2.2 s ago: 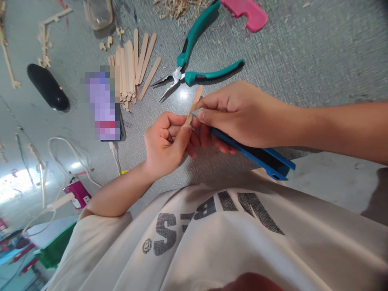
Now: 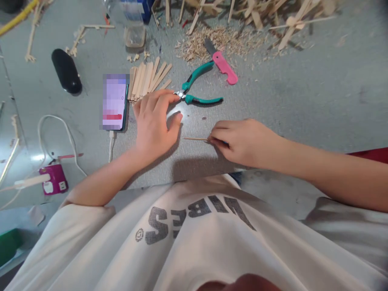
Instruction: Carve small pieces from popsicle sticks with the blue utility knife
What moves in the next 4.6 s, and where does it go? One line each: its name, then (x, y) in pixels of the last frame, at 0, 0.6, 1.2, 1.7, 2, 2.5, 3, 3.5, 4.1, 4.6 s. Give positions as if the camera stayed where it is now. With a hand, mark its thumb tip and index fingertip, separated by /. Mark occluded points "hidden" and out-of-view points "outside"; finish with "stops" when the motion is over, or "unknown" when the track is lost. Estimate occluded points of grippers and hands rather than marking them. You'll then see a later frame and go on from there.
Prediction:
wooden popsicle stick: (198, 139) (206, 144) (188, 100) (209, 118) (214, 83) (205, 88) (190, 93) (179, 86) (184, 97) (187, 102)
blue utility knife: (219, 143) (216, 120) (212, 95) (240, 110) (239, 102) (239, 85) (225, 83) (210, 117) (212, 127) (217, 132)
green-handled pliers: (187, 94) (185, 73) (119, 69) (165, 50) (168, 42) (160, 50) (161, 54) stops
left hand: (183, 119)/(178, 102) (178, 93)/(179, 84) (132, 101)/(126, 73) (171, 85)/(162, 62) (173, 62)/(168, 53) (165, 65)/(161, 60) (189, 104)/(193, 112) (184, 97)/(182, 116) (184, 107)/(178, 127) (186, 113)/(182, 130)
right hand: (214, 140)/(213, 147) (222, 139)/(225, 145) (206, 100)/(203, 107) (232, 113)/(226, 120) (237, 84)/(231, 93) (229, 88)/(224, 95) (202, 82)/(204, 92) (182, 92)/(194, 105) (185, 109)/(197, 121) (188, 111)/(199, 123)

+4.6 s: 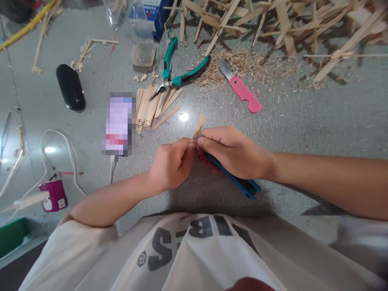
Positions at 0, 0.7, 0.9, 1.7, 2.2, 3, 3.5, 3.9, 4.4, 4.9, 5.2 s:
wooden popsicle stick: (196, 132) (195, 129) (194, 130) (203, 114) (210, 116) (211, 117) (206, 111) (205, 112) (205, 112) (207, 114) (206, 118)
blue utility knife: (229, 174) (228, 173) (230, 174) (243, 157) (237, 157) (233, 155) (235, 156) (237, 158) (233, 154) (237, 159) (242, 162)
left hand: (194, 145)/(189, 162) (191, 143)/(190, 156) (192, 143)/(188, 155) (200, 128)/(197, 135) (206, 130)/(201, 149) (205, 125)/(203, 140) (202, 125)/(201, 130) (204, 127)/(201, 135) (202, 124)/(198, 132) (203, 128)/(202, 136) (204, 133)/(201, 140)
right hand: (196, 141)/(209, 160) (193, 141)/(201, 157) (193, 142)/(202, 157) (201, 124)/(212, 138) (200, 130)/(214, 145) (202, 130)/(214, 136) (191, 129)/(215, 137) (191, 126)/(215, 136) (200, 123)/(217, 133) (198, 124)/(221, 135) (197, 126)/(219, 138)

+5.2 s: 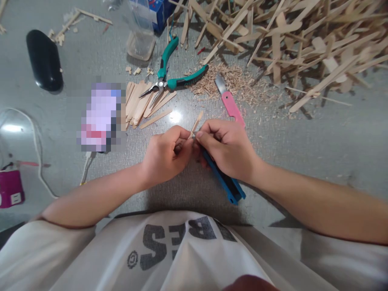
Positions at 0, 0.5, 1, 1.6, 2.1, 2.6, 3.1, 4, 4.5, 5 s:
wooden popsicle stick: (195, 126) (197, 123) (198, 121) (199, 118) (200, 116) (189, 108) (190, 116) (191, 122) (192, 124) (186, 121)
blue utility knife: (221, 175) (223, 172) (217, 168) (217, 164) (224, 151) (213, 138) (207, 129) (207, 133) (205, 134) (201, 133)
left hand: (191, 141)/(187, 147) (196, 139)/(188, 144) (202, 134)/(190, 141) (194, 132)/(186, 130) (190, 127)/(184, 131) (185, 120)/(177, 127) (177, 118)/(181, 122) (179, 124)/(175, 130) (175, 127)/(174, 130) (175, 131)/(172, 134)
right hand: (185, 133)/(204, 148) (189, 136)/(203, 147) (187, 133)/(203, 145) (192, 126)/(209, 141) (228, 115)/(228, 128) unknown

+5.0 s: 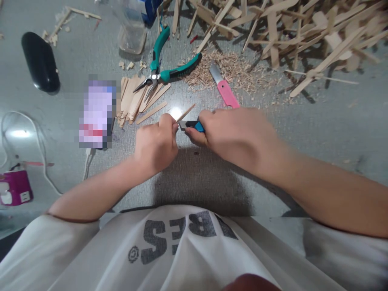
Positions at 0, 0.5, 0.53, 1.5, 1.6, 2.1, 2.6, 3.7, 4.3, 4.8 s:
blue utility knife: (199, 126) (197, 126) (197, 127) (199, 126) (199, 125) (200, 126) (199, 126) (199, 122) (206, 121) (210, 119)
left hand: (172, 125)/(170, 128) (171, 126)/(168, 129) (171, 126)/(168, 129) (171, 118)/(171, 129) (171, 118)/(171, 129) (172, 118)/(172, 122) (170, 124)/(169, 127) (174, 121)/(170, 124) (174, 122)/(172, 124) (173, 121)/(176, 122)
right hand: (189, 129)/(206, 128) (189, 129)/(206, 127) (188, 129)/(205, 127) (188, 129)/(207, 124) (188, 129)/(207, 124) (189, 128)/(206, 124) (188, 128)/(205, 126) (188, 125)/(200, 123) (192, 127)/(210, 129) (195, 124)/(213, 128)

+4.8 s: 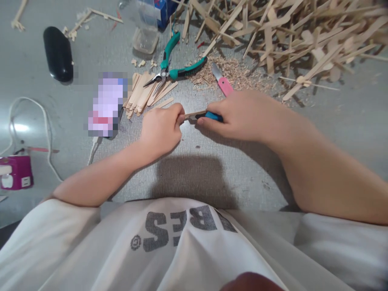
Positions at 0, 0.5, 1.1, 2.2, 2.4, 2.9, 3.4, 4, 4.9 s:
wooden popsicle stick: (193, 114) (192, 109) (185, 102) (190, 113) (190, 112) (188, 110) (189, 109) (190, 112) (189, 99)
blue utility knife: (212, 116) (209, 113) (205, 115) (205, 118) (204, 119) (199, 120) (200, 116) (206, 114) (215, 124)
left hand: (178, 117)/(179, 119) (181, 112)/(180, 115) (176, 107)/(176, 111) (180, 115)/(178, 119) (179, 117)/(177, 119) (169, 125)/(171, 123) (180, 116)/(175, 118) (182, 114)/(178, 117) (179, 106)/(178, 117)
right hand: (198, 120)/(214, 126) (199, 116)/(203, 114) (199, 118)/(196, 99) (195, 120)/(202, 119) (195, 121)/(203, 117) (189, 123)/(198, 114) (192, 119)/(200, 115) (198, 119)/(201, 119) (210, 91)/(200, 115)

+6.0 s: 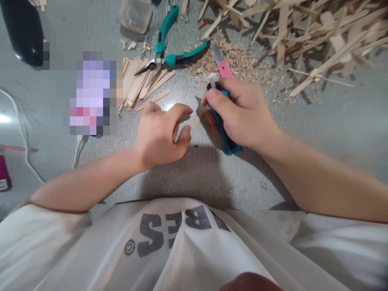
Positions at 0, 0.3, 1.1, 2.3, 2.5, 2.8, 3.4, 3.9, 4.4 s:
blue utility knife: (223, 125) (242, 113) (200, 134) (201, 131) (202, 131) (203, 128) (204, 134) (206, 128) (203, 127)
left hand: (182, 126)/(189, 114) (196, 134)/(195, 121) (188, 138)/(209, 122) (195, 144)/(201, 126) (194, 141)/(201, 127) (193, 141)/(201, 127) (192, 142)/(199, 124) (192, 140)/(201, 124) (190, 139)/(203, 123)
right hand: (197, 86)/(213, 109) (231, 54)/(229, 101) (208, 137)/(215, 147) (215, 138)/(211, 141) (218, 142)/(211, 145) (226, 142)/(224, 159) (209, 139)/(211, 142) (209, 132)/(215, 141) (205, 131)/(212, 142)

